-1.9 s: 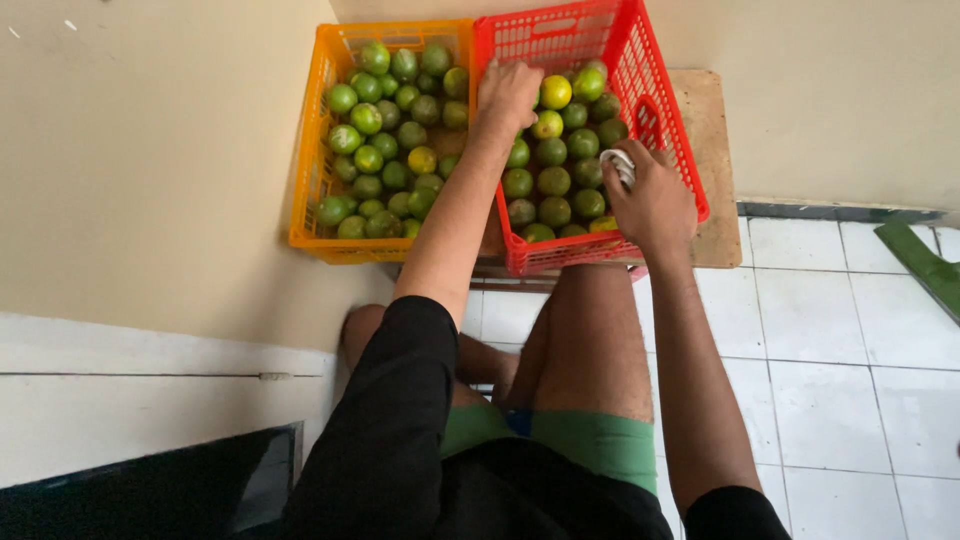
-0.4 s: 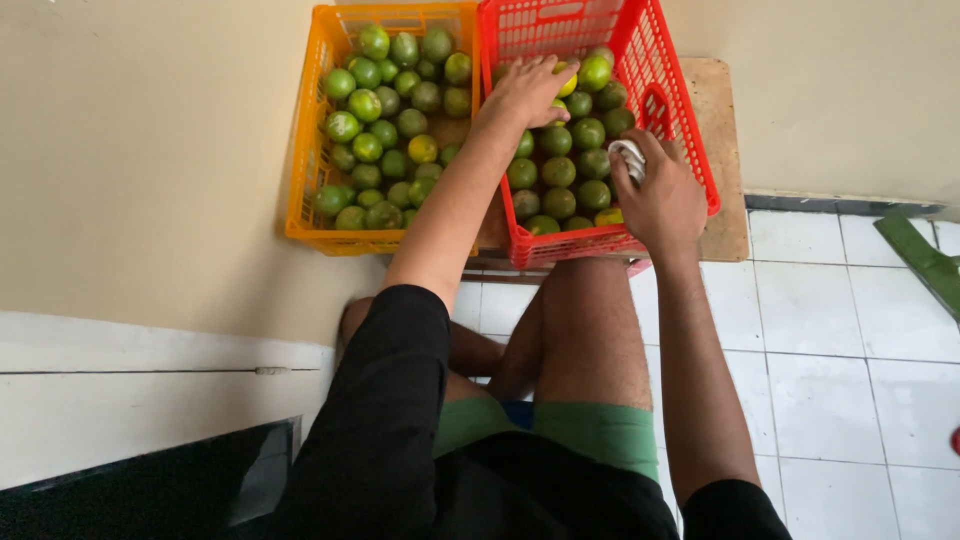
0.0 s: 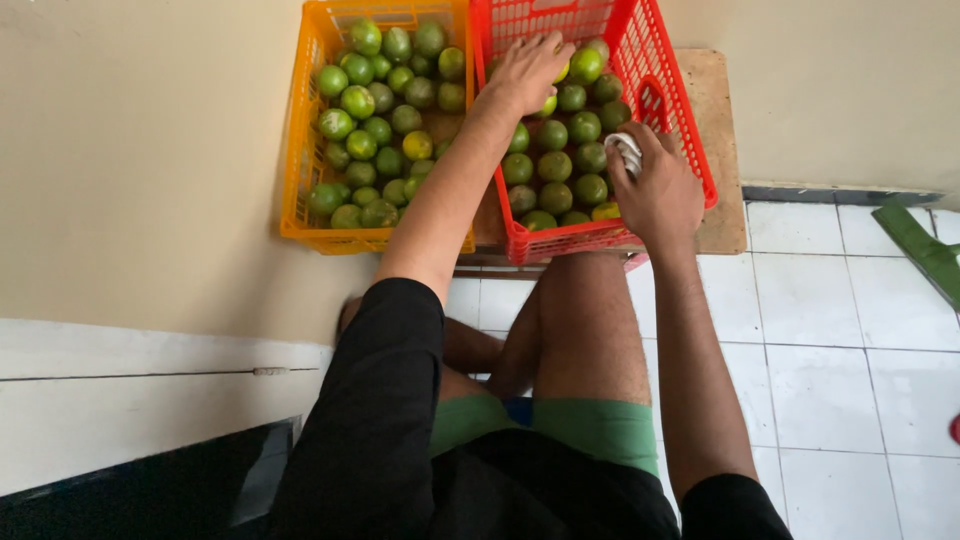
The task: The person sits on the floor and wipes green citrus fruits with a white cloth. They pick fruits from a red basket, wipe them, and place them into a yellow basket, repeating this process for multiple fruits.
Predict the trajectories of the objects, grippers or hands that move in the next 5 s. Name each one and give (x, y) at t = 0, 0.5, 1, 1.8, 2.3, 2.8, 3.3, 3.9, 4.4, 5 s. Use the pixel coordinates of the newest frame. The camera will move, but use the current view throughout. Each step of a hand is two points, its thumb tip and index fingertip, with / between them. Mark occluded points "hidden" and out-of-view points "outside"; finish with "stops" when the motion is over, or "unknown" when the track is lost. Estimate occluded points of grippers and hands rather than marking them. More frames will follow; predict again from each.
white cloth: (622, 152) (622, 150) (625, 150) (623, 152) (624, 154) (624, 153) (620, 160) (483, 273) (522, 295) (512, 341)
green citrus fruit: hidden hidden hidden (419, 195) (419, 195) (411, 197) (415, 193) (445, 217) (469, 236) (487, 258)
left hand: (549, 90)/(572, 45) (527, 109)/(559, 52) (522, 101)/(542, 32) (434, 135)/(410, 78) (469, 181)/(445, 173) (421, 201)/(423, 192) (399, 175)/(397, 159) (473, 221)/(497, 189) (444, 226)/(476, 186) (462, 231)/(485, 249)
right hand: (610, 147)/(617, 134) (609, 146)/(618, 133) (611, 145)/(618, 135) (611, 147)/(619, 132) (609, 155)/(619, 137) (611, 157)/(620, 139) (607, 161)/(615, 124) (465, 286)/(445, 239) (491, 311)/(472, 260) (491, 348)/(476, 288)

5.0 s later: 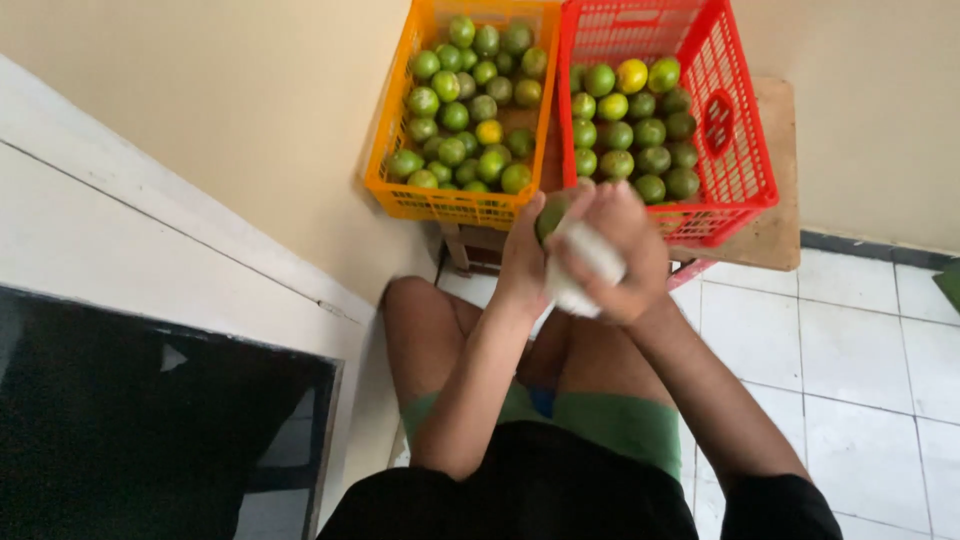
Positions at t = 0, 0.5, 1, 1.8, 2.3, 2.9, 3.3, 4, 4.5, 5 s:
white cloth: (582, 266) (616, 220) (635, 225) (625, 223) (598, 261) (601, 230) (636, 197) (629, 222) (644, 216) (662, 215)
green citrus fruit: (554, 219) (572, 221) (599, 225) (590, 236) (594, 229) (599, 221) (602, 216) (587, 217) (604, 224) (623, 239)
left hand: (544, 177)/(559, 201) (545, 209)/(579, 197) (612, 249)/(596, 190) (592, 252)/(587, 216) (594, 255)/(588, 215) (585, 232)/(586, 194) (604, 244)/(580, 193) (601, 242)/(577, 199) (607, 251)/(604, 204) (626, 269)/(618, 215)
right hand: (564, 268)/(556, 216) (588, 228)/(576, 194) (664, 231)/(645, 192) (649, 200)/(618, 170) (590, 283)/(596, 220) (563, 248)/(578, 203) (636, 224)/(613, 167) (636, 225)/(622, 182) (631, 227)/(615, 185) (662, 229)/(634, 190)

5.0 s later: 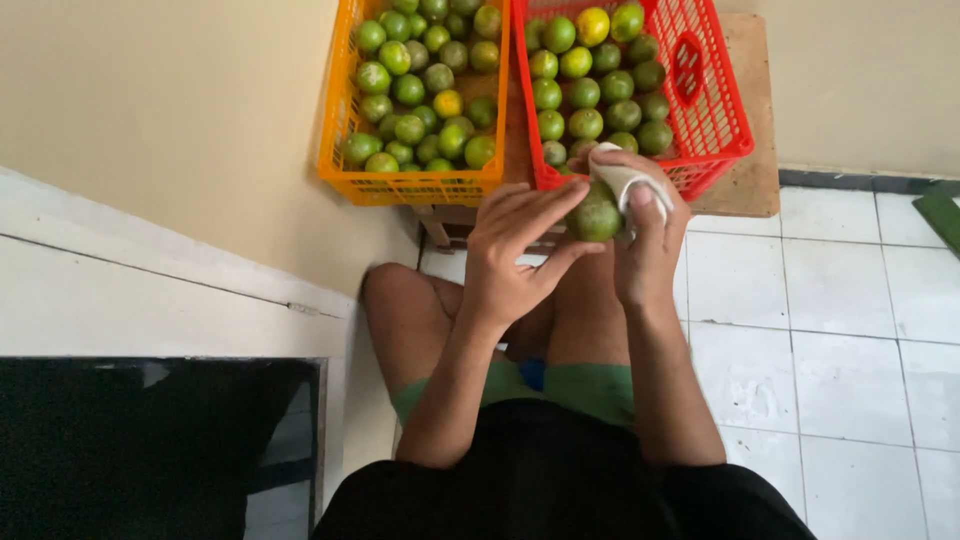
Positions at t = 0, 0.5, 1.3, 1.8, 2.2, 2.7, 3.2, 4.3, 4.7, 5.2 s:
white cloth: (630, 185) (609, 192) (634, 182) (617, 192) (604, 210) (620, 200) (610, 192) (618, 200) (596, 206) (638, 206)
green citrus fruit: (594, 212) (571, 200) (597, 203) (587, 224) (581, 218) (574, 210) (586, 228) (588, 233) (591, 228) (594, 220)
left hand: (599, 245)/(584, 189) (586, 216)/(572, 174) (595, 225)/(590, 174) (593, 248)/(589, 208) (577, 229)/(575, 199) (575, 236)/(571, 205) (579, 249)/(577, 215) (588, 251)/(599, 196) (570, 226)/(579, 186) (590, 233)/(590, 193)
right hand: (630, 201)/(599, 159) (595, 214)/(595, 162) (631, 191)/(603, 150) (607, 203)/(588, 162) (588, 231)/(580, 176) (608, 214)/(587, 175) (617, 205)/(583, 172) (603, 207)/(586, 168) (571, 219)/(568, 171) (610, 223)/(602, 175)

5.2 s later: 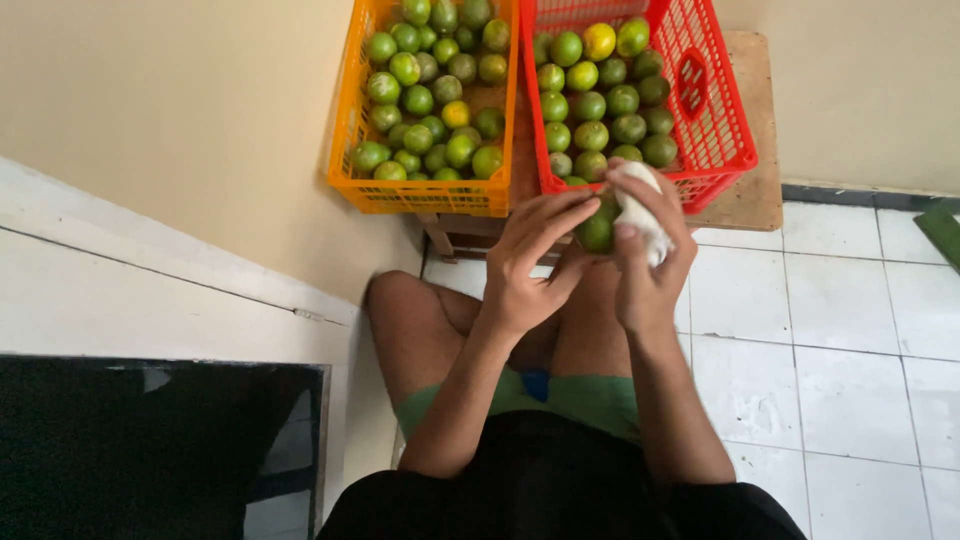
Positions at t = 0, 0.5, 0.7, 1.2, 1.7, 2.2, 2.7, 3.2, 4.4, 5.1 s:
white cloth: (642, 210) (618, 230) (648, 201) (626, 228) (650, 219) (641, 216) (627, 244) (592, 183) (602, 180) (576, 146)
green citrus fruit: (598, 224) (618, 236) (625, 241) (588, 227) (612, 225) (597, 222) (597, 208) (562, 180) stops
left hand: (594, 236)/(595, 197) (586, 233)/(593, 208) (630, 264)/(631, 225) (596, 246)/(598, 199) (613, 248)/(614, 205) (597, 248)/(585, 203) (593, 229)/(588, 191) (564, 208)/(545, 162) (566, 203)/(526, 147) (564, 191)/(558, 127)
right hand: (614, 226)/(606, 179) (580, 249)/(575, 205) (645, 210)/(615, 174) (612, 265)/(597, 199) (634, 228)/(626, 172) (635, 235)/(625, 179) (585, 261)/(613, 212) (601, 173)/(580, 131) (546, 205)/(569, 149) (566, 201)/(584, 142)

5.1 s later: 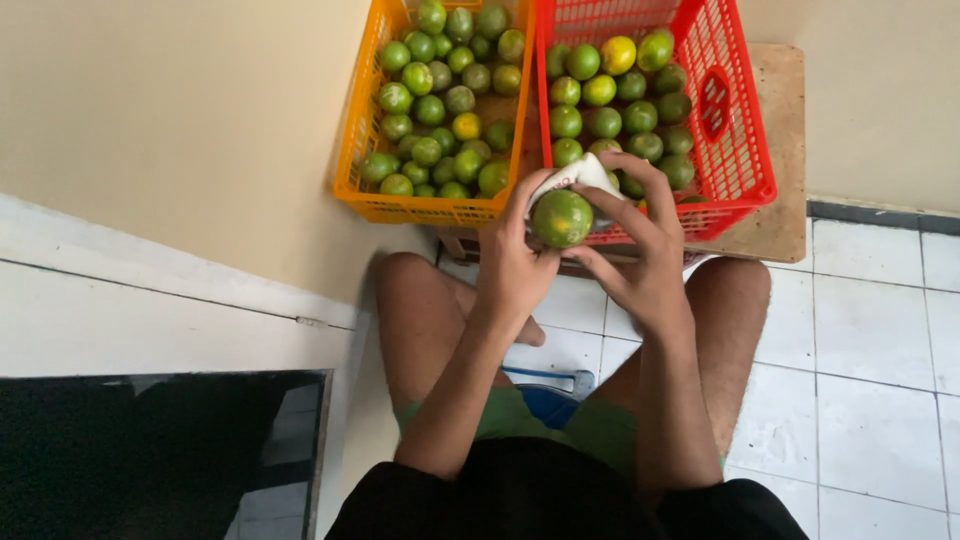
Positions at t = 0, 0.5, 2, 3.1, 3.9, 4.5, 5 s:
white cloth: (576, 183) (647, 150) (655, 171) (657, 175) (673, 183) (679, 214) (684, 238)
green citrus fruit: (561, 218) hidden hidden (624, 198) (636, 189) (645, 181) (633, 195)
left hand: (563, 226)/(557, 164) (647, 208)/(687, 191) (671, 186)/(675, 128) (643, 170)/(687, 153) (663, 236)/(713, 229) (684, 257)/(714, 245) (669, 270)/(687, 256)
right hand: (558, 244)/(579, 186) (612, 214)/(653, 158) (619, 196)/(666, 151) (606, 204)/(654, 160) (655, 203)/(668, 159) (637, 184)/(686, 152) (634, 213)/(663, 165)

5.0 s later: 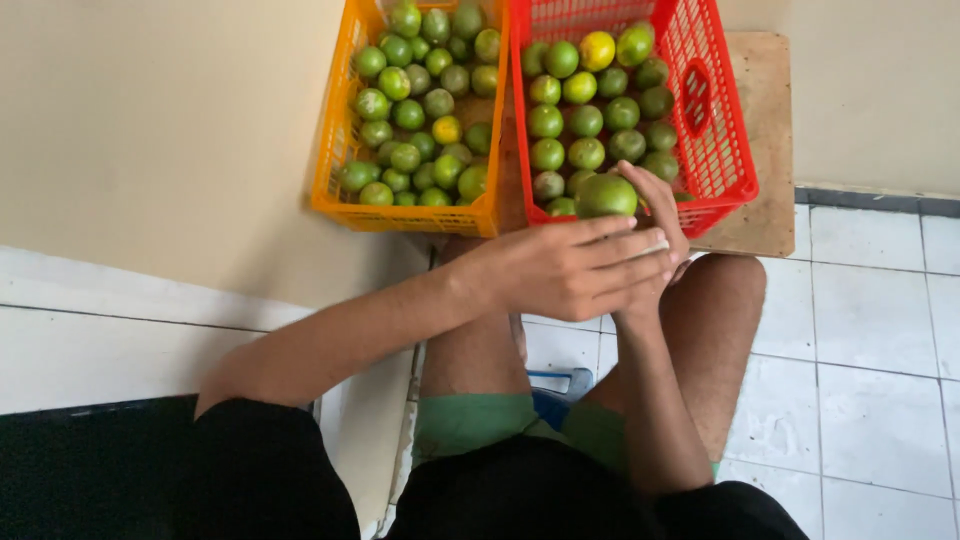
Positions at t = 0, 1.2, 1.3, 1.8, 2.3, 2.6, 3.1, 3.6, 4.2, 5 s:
white cloth: (657, 245) (404, 132) (406, 135) (378, 123) (378, 124) (375, 127) (383, 129) (383, 128) (567, 98) (588, 112)
green citrus fruit: (606, 199) (655, 43) (637, 52) (629, 59) (642, 74) stops
green citrus fruit: (447, 171) (447, 171) (447, 171) (447, 171) (440, 174) (436, 117) (573, 98) (571, 118) (576, 126) (584, 138)
left hand: (643, 277)/(661, 262) (400, 146)/(408, 108) (401, 148)/(410, 109) (379, 124)/(378, 104) (378, 127)/(374, 103) (377, 129)/(373, 103) (380, 132)/(376, 106) (383, 138)/(381, 102) (561, 136)/(612, 121) (539, 122)/(608, 104)
right hand: (609, 218)/(636, 167) (642, 70)/(654, 26) (633, 70)/(642, 31) (620, 86)/(628, 38) (442, 198)/(416, 153) (430, 146)/(425, 101) (538, 111)/(555, 74) (553, 136)/(574, 91) (563, 141)/(565, 95) (555, 144)/(565, 93)

